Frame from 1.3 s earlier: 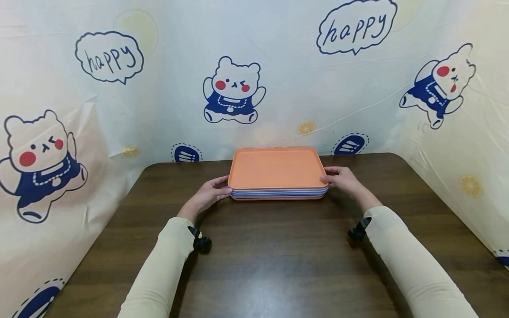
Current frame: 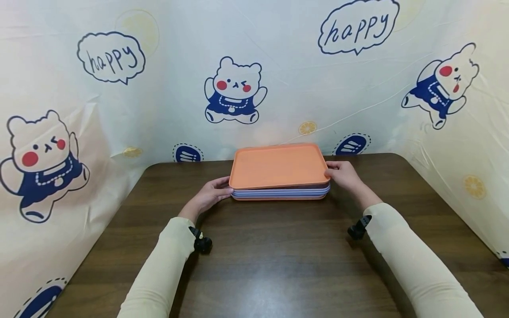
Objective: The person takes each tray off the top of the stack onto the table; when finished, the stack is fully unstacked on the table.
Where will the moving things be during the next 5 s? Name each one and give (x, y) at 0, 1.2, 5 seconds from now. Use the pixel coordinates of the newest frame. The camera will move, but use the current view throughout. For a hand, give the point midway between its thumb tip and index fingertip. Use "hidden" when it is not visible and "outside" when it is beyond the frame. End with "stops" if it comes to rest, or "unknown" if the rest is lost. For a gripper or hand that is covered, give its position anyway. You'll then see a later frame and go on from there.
orange tray: (279, 166) (299, 160) hidden
right hand: (318, 167) (343, 159) unknown

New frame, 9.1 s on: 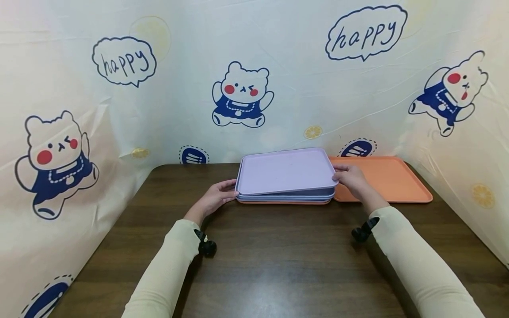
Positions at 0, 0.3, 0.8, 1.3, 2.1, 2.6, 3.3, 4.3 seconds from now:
lavender tray: (286, 171) (287, 172) (288, 172) (295, 171) (306, 180) (302, 203) (290, 231) (291, 242)
right hand: (325, 172) (324, 169) (324, 167) (333, 167) (350, 176) (348, 197) (341, 228) (341, 242)

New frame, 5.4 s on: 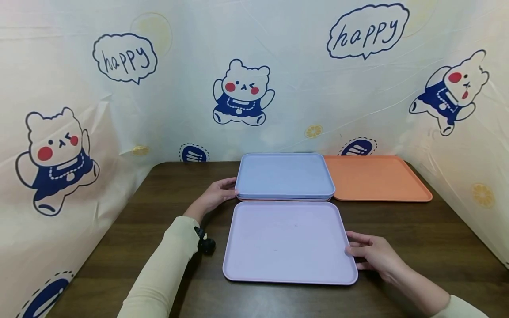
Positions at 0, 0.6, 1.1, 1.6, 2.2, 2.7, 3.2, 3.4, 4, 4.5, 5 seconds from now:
right hand: (338, 242) (337, 243) (337, 242) (339, 227) (338, 196) (333, 176) (325, 169) (324, 168) (320, 172) (320, 172) (322, 168)

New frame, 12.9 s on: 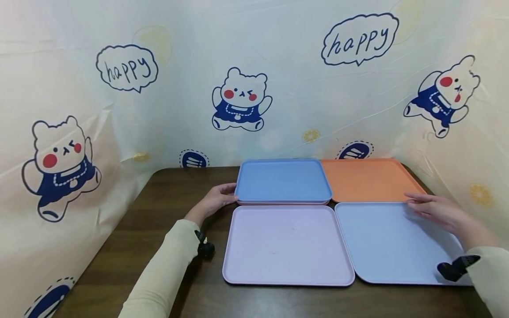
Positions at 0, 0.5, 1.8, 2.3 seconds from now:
right hand: (395, 199) (357, 189) (318, 189) (317, 190)

